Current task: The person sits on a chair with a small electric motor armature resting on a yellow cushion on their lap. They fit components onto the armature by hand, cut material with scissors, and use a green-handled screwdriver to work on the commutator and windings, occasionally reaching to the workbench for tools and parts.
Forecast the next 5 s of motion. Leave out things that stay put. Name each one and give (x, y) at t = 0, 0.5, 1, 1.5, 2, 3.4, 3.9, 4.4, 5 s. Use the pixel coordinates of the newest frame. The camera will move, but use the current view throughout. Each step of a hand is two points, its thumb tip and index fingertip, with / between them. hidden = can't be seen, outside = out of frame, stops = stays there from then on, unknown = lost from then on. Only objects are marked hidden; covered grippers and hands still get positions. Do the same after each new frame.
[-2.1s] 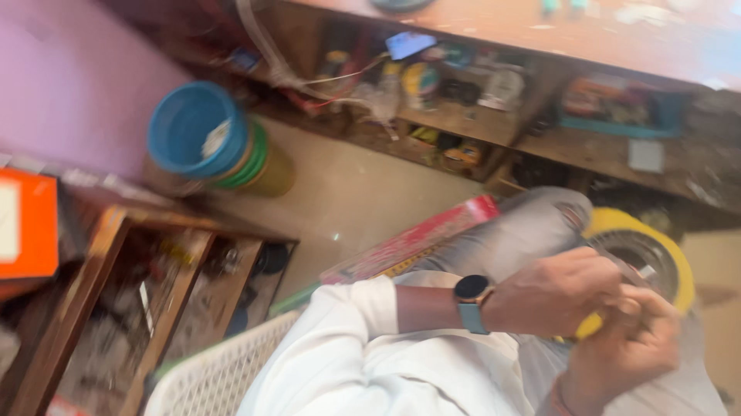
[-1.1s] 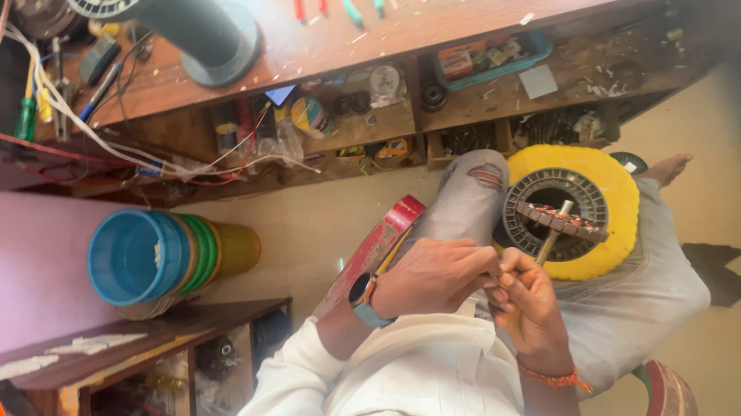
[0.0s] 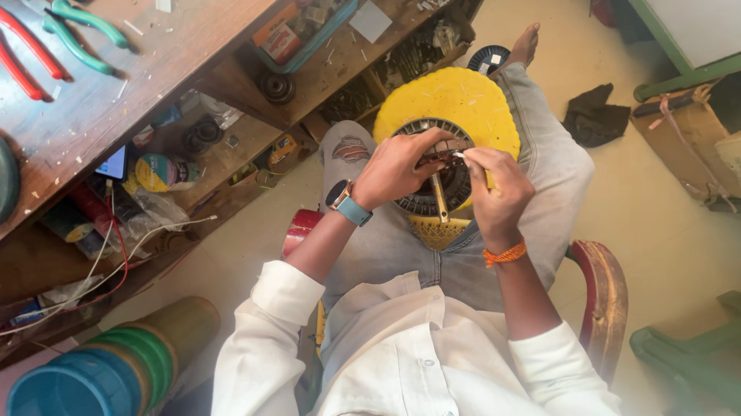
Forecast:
copper-wound motor armature with shaft: (438, 154) (429, 154) (437, 159) (438, 152) (446, 149) (428, 181) (430, 177) (432, 193) (431, 194)
left hand: (443, 166)/(451, 136) (432, 165)/(443, 142) (443, 174)/(447, 149) (447, 165)/(452, 144) (455, 161)/(462, 136) (431, 200)/(427, 152) (435, 191)/(423, 167) (437, 217)/(428, 180) (433, 221)/(425, 194)
right hand: (467, 155)/(469, 149) (458, 163)/(454, 155) (459, 171)/(457, 165) (468, 167)/(457, 159) (468, 164)/(458, 154) (436, 198)/(439, 162) (435, 189)/(435, 163) (441, 209)/(448, 175) (442, 207)/(444, 189)

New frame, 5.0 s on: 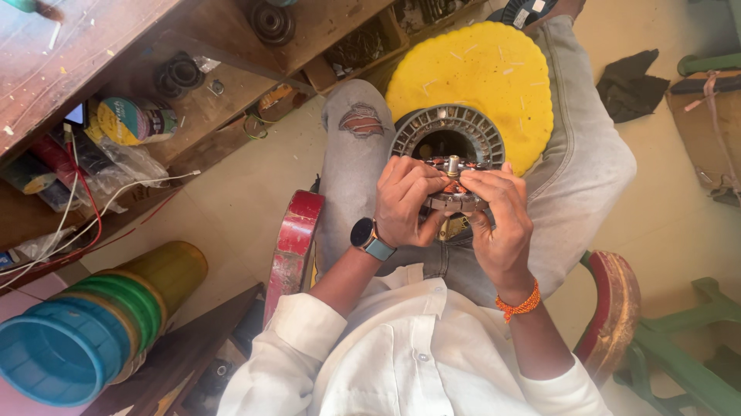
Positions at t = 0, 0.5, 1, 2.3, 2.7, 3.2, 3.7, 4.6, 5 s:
copper-wound motor armature with shaft: (452, 190) (456, 182) (437, 185) (453, 191) (449, 183) (446, 177) (449, 178) (451, 181) (457, 183)
green-handled screwdriver: hidden hidden hidden hidden (540, 250) (503, 243) (497, 246) (541, 212) (529, 211)
left hand: (445, 210)/(442, 183) (443, 206)/(449, 178) (408, 203)/(431, 183) (439, 229)/(466, 191) (440, 212)/(463, 180) (440, 203)/(459, 175) (432, 199)/(461, 172) (444, 207)/(470, 152) (438, 208)/(478, 181)
right hand: (460, 201)/(466, 181) (488, 216)/(497, 165) (477, 196)/(471, 171) (672, 56)/(704, 29) (527, 251)/(541, 243) (480, 233)/(493, 224) (472, 229)/(487, 224) (527, 212)/(539, 197) (507, 210)/(520, 191)

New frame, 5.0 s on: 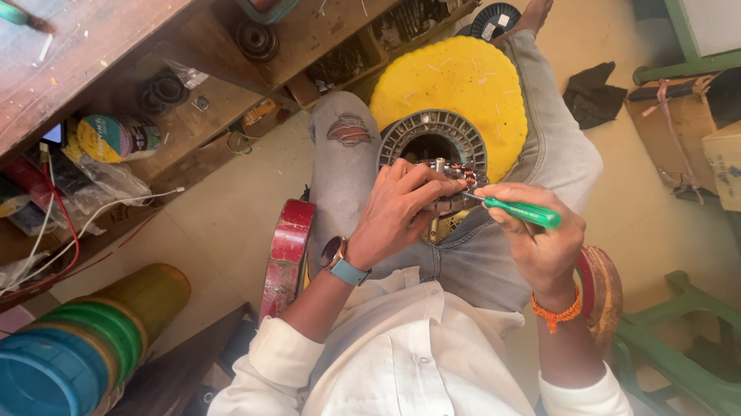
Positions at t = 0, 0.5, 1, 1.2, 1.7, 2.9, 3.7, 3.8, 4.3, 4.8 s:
copper-wound motor armature with shaft: (443, 186) (441, 186) (446, 162) (443, 158) (442, 155) (444, 143) (445, 138) (447, 138) (445, 141) (442, 146)
green-handled screwdriver: (513, 208) (510, 204) (530, 187) (510, 175) (520, 160) (510, 168) (469, 192) (474, 189) (521, 143) (539, 144)
left hand: (426, 212)/(464, 183) (418, 200)/(443, 159) (438, 173)/(438, 156) (439, 176)/(452, 141) (436, 176)/(452, 133) (442, 158)/(444, 123) (446, 144)/(441, 115) (446, 143)/(441, 115) (448, 148)/(445, 122) (440, 159)/(438, 126)
right hand: (493, 208)/(503, 190) (495, 200)/(505, 184) (518, 187)/(527, 168) (493, 176)/(500, 156) (504, 161)/(512, 141) (478, 169)/(484, 154) (457, 170)/(460, 167) (462, 168)/(464, 163) (500, 148)/(495, 130) (525, 145)/(533, 126)

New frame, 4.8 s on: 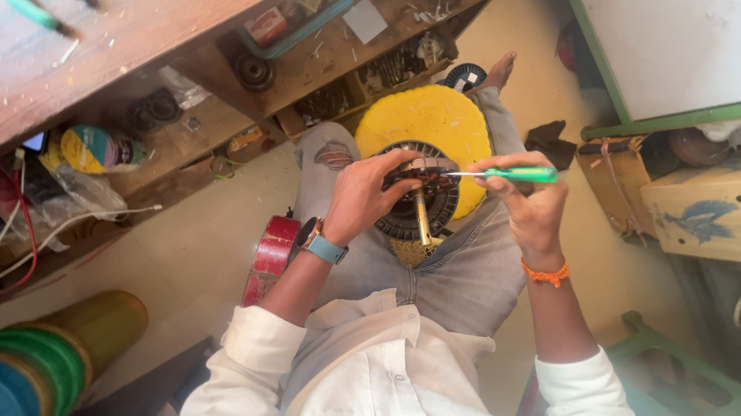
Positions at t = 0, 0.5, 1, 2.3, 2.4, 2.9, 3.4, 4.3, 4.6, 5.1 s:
copper-wound motor armature with shaft: (420, 173) (421, 172) (420, 171) (424, 190) stops
green-handled screwdriver: (505, 174) (487, 168) (466, 203) outside stops
white insulation paper square: hidden hidden hidden outside outside (273, 77) (340, 155) hidden hidden (375, 195)
left hand: (418, 186)/(417, 157) (419, 186)/(423, 154) (422, 180)/(423, 148) outside outside (225, 64)/(213, 44) (340, 168)/(326, 117) (369, 208)/(360, 210) (356, 190)/(353, 189) (376, 198)/(379, 192)
right hand: (492, 176)/(499, 161) (468, 171)/(474, 157) (448, 193)/(454, 188) outside outside outside (357, 158)/(348, 145) (441, 162)/(434, 163) (490, 2)/(477, 24) outside

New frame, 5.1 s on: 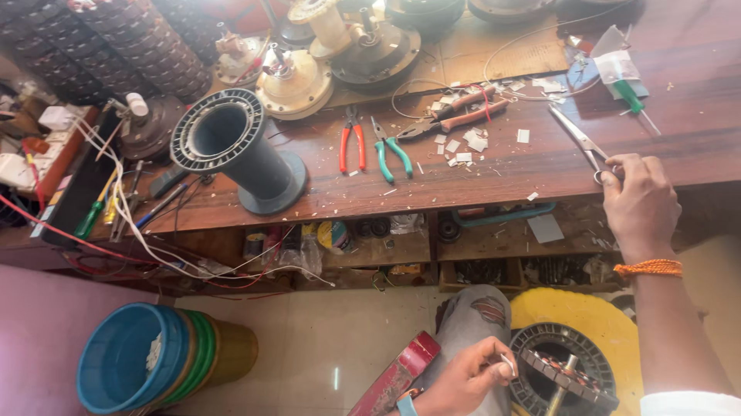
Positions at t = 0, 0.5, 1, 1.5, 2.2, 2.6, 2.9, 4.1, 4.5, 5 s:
white insulation paper square: (508, 364) (535, 368) (596, 410) (570, 403) (563, 391) (561, 395) (567, 398) (578, 411) (578, 410) (575, 402)
steel scissors: (585, 143) (673, 245) outside outside outside outside outside outside outside outside
left hand: (509, 368)/(513, 365) (527, 355)/(537, 352) (591, 399)/(595, 398) (572, 392)/(571, 390) (566, 379)/(563, 382) (563, 383)/(562, 386) (570, 388)/(568, 389) (578, 397)/(575, 400) (579, 396)/(574, 401) (578, 388)/(576, 392)
right hand: (601, 173)/(612, 165) (636, 280)/(632, 248) outside outside outside outside outside outside outside outside

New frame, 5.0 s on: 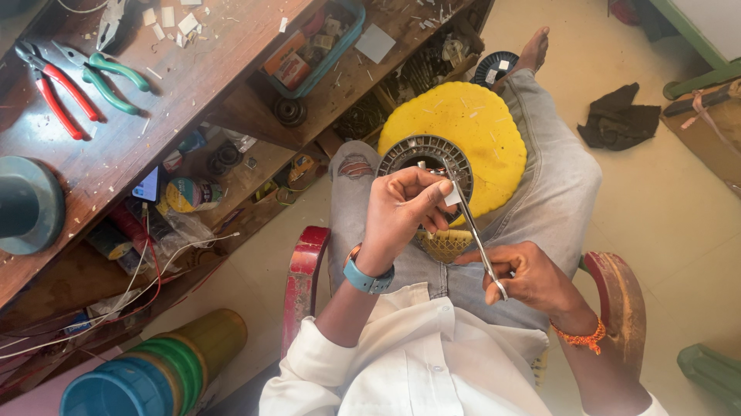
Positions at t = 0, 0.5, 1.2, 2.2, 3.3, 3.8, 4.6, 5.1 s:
white insulation paper square: (452, 194) (459, 207) hidden (489, 220) (450, 206) (447, 202) (445, 197) (441, 195)
steel scissors: (474, 231) (584, 178) (532, 221) (559, 201) (471, 240) (472, 249) (469, 240) (468, 238)
left hand: (445, 183)/(448, 186) (458, 215)/(473, 184) (485, 239)/(485, 213) (490, 234)/(492, 224) (443, 205)/(446, 195) (439, 197)/(443, 196) (438, 190)/(441, 191) (430, 186)/(434, 189)
right hand: (491, 291)/(464, 263) (533, 245)/(513, 210) (490, 225)/(492, 210) (479, 197)/(491, 184) (477, 307)/(454, 272) (482, 309)/(459, 283) (482, 300)/(465, 281) (489, 295)/(476, 284)

